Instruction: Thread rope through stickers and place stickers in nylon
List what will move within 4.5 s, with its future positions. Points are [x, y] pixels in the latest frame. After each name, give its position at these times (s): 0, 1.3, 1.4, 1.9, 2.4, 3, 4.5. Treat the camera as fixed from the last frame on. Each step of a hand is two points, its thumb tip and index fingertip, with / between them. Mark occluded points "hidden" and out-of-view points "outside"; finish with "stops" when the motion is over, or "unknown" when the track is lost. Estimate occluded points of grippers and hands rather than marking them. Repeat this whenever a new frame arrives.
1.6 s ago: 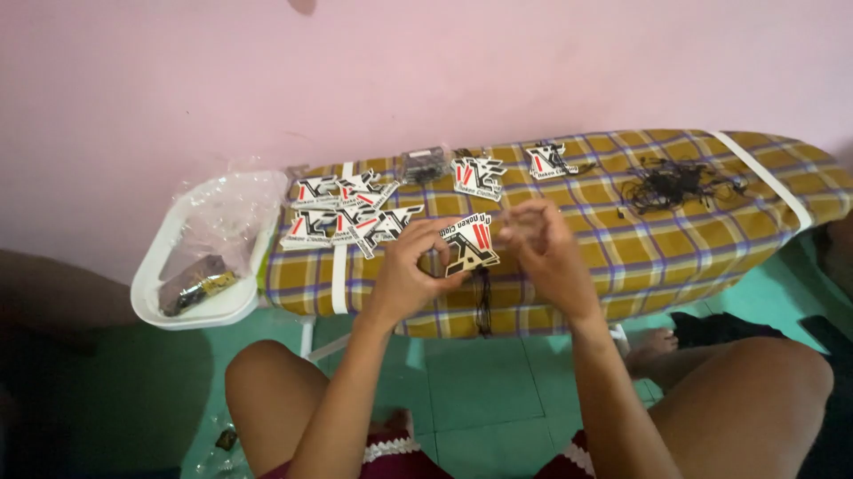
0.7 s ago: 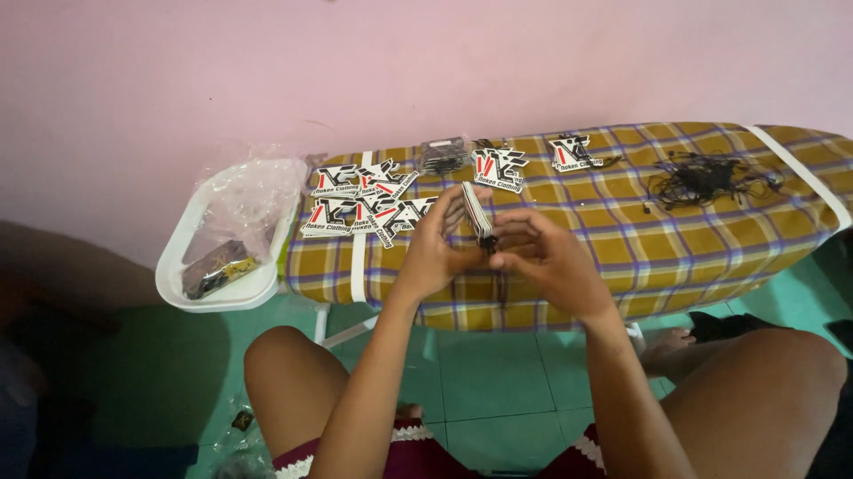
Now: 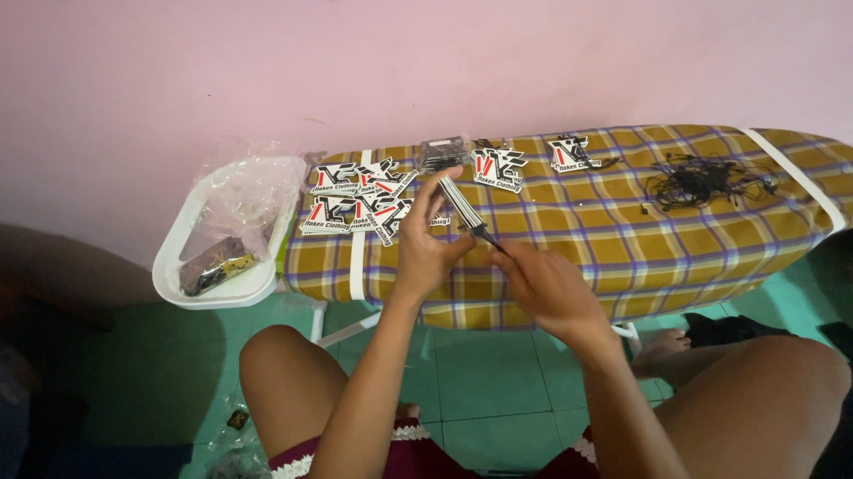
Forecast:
stack of stickers with black strings: [461, 208] [501, 247] [503, 249] [515, 223] [498, 225] [489, 219] [490, 231]
left hand: [484, 236]/[457, 173] [489, 277]/[504, 217] [488, 276]/[509, 219] [497, 256]/[486, 187] [505, 276]/[492, 191] [494, 257]/[475, 177] [504, 269]/[485, 188]
right hand: [495, 262]/[497, 273] [495, 254]/[497, 190] [490, 258]/[495, 190] [497, 247]/[510, 191] [478, 248]/[492, 206] [487, 228]/[497, 187] [494, 224]/[498, 211]

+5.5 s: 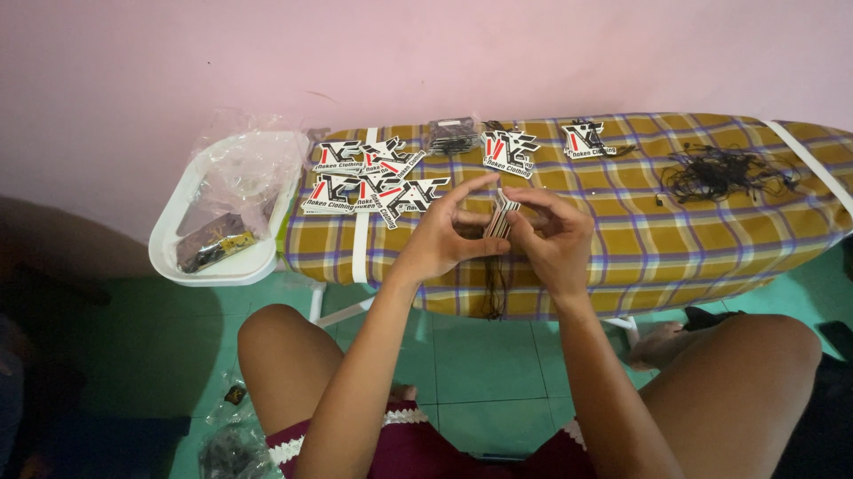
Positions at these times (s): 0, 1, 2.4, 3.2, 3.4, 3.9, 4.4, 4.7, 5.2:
stack of stickers with black strings: [503, 218] [501, 218] [514, 219] [504, 237] stops
white logo sticker: [384, 200] [384, 200] [384, 200] [384, 200] [384, 200] [384, 200] [393, 189] [414, 172] [520, 171]
thin black string: hidden hidden hidden hidden hidden hidden hidden [660, 203] [545, 191]
left hand: [515, 260]/[501, 174] [515, 257]/[501, 175] [521, 267]/[423, 209] [509, 299]/[521, 322] [505, 310]/[506, 339] [413, 211]/[399, 204] [402, 207]/[384, 178] [421, 185]/[414, 159] [529, 202]/[532, 190]
right hand: [502, 212]/[510, 196] [499, 213]/[510, 201] [537, 209]/[546, 189] [520, 218]/[511, 217] [517, 218]/[511, 218] [520, 219]/[513, 207] [676, 180]/[676, 198] [655, 201]/[655, 215] [554, 207]/[546, 194]

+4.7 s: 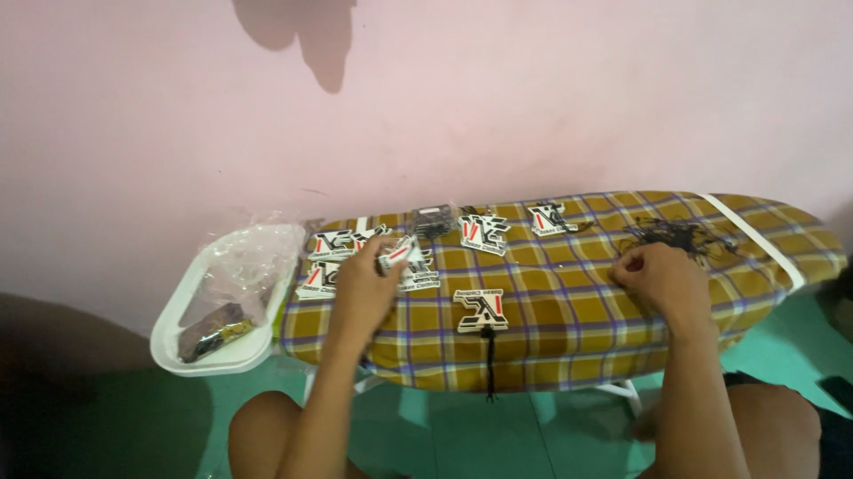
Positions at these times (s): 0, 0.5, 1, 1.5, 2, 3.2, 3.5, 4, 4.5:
white logo sticker: [399, 255] [491, 249] [474, 261] [467, 264] [468, 264] [484, 263] stops
thin black string: [618, 270] [516, 265] [491, 259] [538, 238] [509, 252] [504, 261] stops
left hand: [405, 266]/[399, 243] [502, 275]/[504, 264] [492, 265]/[486, 264] [486, 260]/[481, 264] [487, 263]/[483, 264] [495, 271]/[495, 258] [498, 274]/[496, 258] [496, 273]/[499, 262] [493, 269]/[493, 256]
right hand: [613, 269]/[616, 281] [525, 279]/[517, 268] [490, 268]/[486, 262] [567, 233]/[561, 231] [521, 258]/[514, 253] [508, 270]/[505, 273] [515, 268]/[512, 281] [508, 276]/[507, 280] [501, 275]/[497, 269]

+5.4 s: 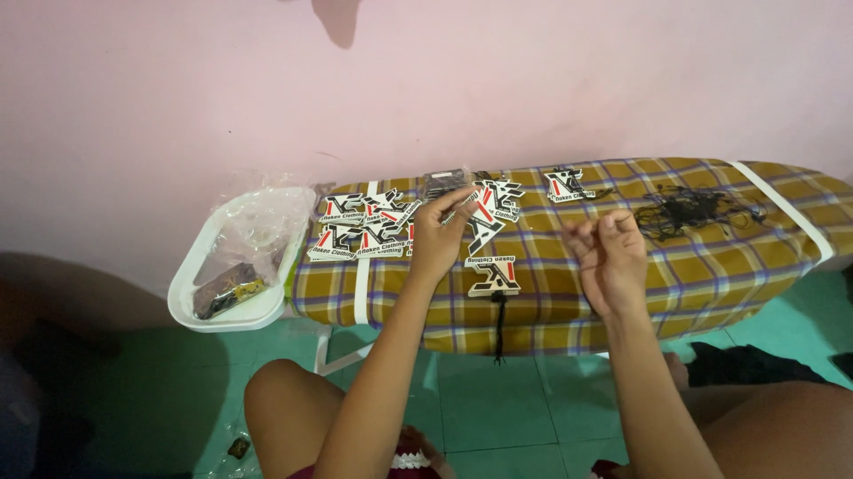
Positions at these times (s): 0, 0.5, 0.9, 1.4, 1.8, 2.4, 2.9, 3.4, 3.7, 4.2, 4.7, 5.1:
white logo sticker: [482, 224] [490, 253] [494, 267] stops
thin black string: [522, 226] [514, 278] [508, 288] [504, 285] [502, 293] [504, 297] hidden hidden hidden hidden hidden hidden
thin black string: hidden hidden hidden hidden hidden hidden hidden hidden hidden hidden [630, 220] [593, 217]
left hand: [481, 201]/[481, 186] [501, 222]/[505, 222] [509, 255]/[496, 251] [500, 273]/[493, 268] [498, 299]/[492, 287] [502, 302]/[491, 289] [496, 300]/[491, 291] [496, 293]/[494, 291] [498, 303]/[494, 284] [486, 266]/[483, 248] [421, 226]/[421, 209] [443, 246]/[427, 234]
right hand: [611, 216]/[608, 220] [518, 306]/[512, 282] [516, 301]/[511, 291] [514, 299]/[508, 273] [509, 300]/[508, 285] [514, 295]/[510, 279] [547, 302]/[534, 278] [500, 420]/[460, 384] [558, 341]/[536, 312] [633, 233]/[628, 229] [632, 201]/[636, 200] [589, 210]/[596, 206]

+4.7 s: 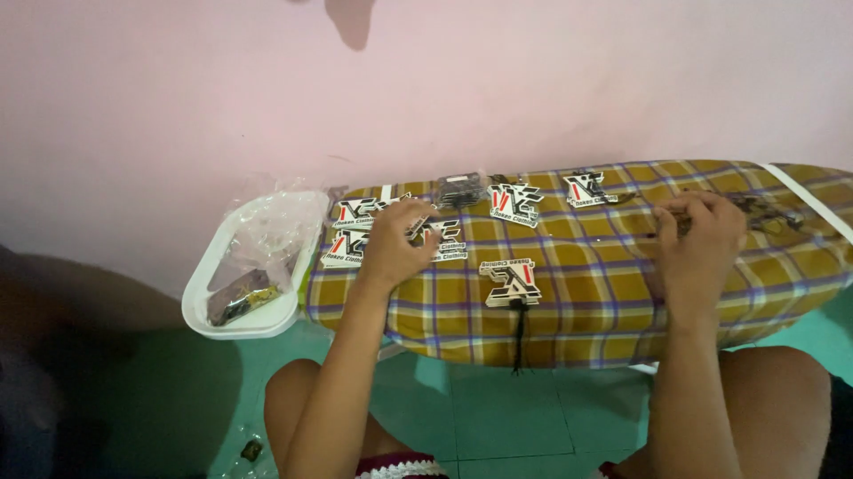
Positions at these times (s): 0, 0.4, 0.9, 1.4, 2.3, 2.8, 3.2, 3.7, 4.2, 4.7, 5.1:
white logo sticker: [444, 239] [444, 239] [448, 242] [452, 248] [441, 240] [501, 234] [514, 214] [510, 227] [508, 255] [506, 266] [493, 255]
thin black string: [660, 229] [621, 226] [626, 228] [614, 228] [629, 225] [558, 239] [587, 247] [576, 250] [589, 255] [577, 253] [557, 241]
left hand: [439, 235]/[439, 217] [461, 255]/[444, 242] [465, 249]/[444, 228] [469, 264]/[444, 248] [421, 200]/[428, 226] [494, 206]/[492, 204] [492, 211]/[496, 209] [508, 240]/[515, 224] [511, 238]/[504, 197] [518, 248]/[525, 236] [506, 232]/[504, 227]
right hand: [661, 209]/[665, 208] [616, 219]/[624, 214] [623, 221]/[625, 221] [613, 234]/[609, 219] [641, 211]/[643, 209] [553, 242]/[552, 234] [537, 245]/[536, 242] [529, 249]/[532, 247] [523, 256]/[524, 255] [526, 253]/[529, 249] [540, 242]/[541, 242]

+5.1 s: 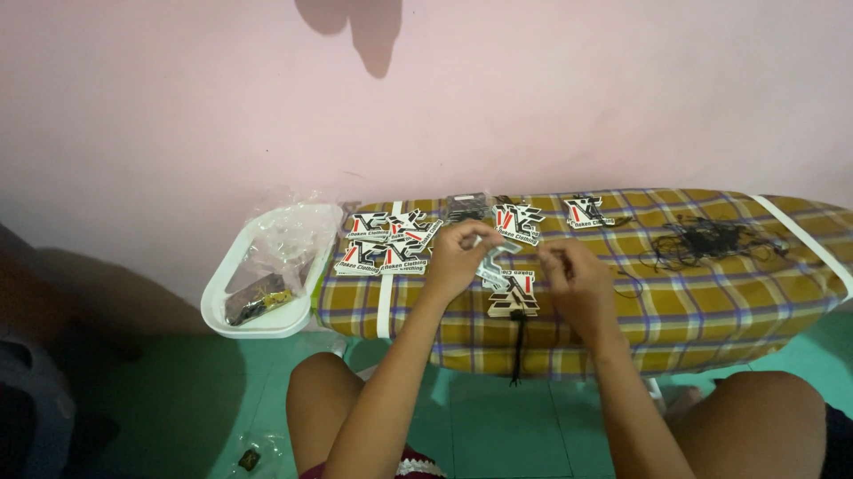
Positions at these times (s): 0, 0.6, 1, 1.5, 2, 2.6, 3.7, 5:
white logo sticker: [493, 265] [486, 259] [487, 228] [511, 245] [512, 252] [515, 262] [487, 235] [506, 279]
left hand: [506, 245]/[504, 241] [497, 231]/[493, 226] [492, 245]/[481, 210] [506, 252]/[505, 236] [519, 263]/[518, 244] [513, 271]/[520, 256] [478, 219]/[469, 217] [512, 313]/[509, 286]
right hand: [537, 256]/[539, 257] [620, 239]/[610, 265] [559, 254]/[557, 252] [539, 260]/[539, 258] [536, 260]/[540, 261] [531, 266]/[529, 266] [618, 235]/[623, 238] [574, 346]/[569, 342]

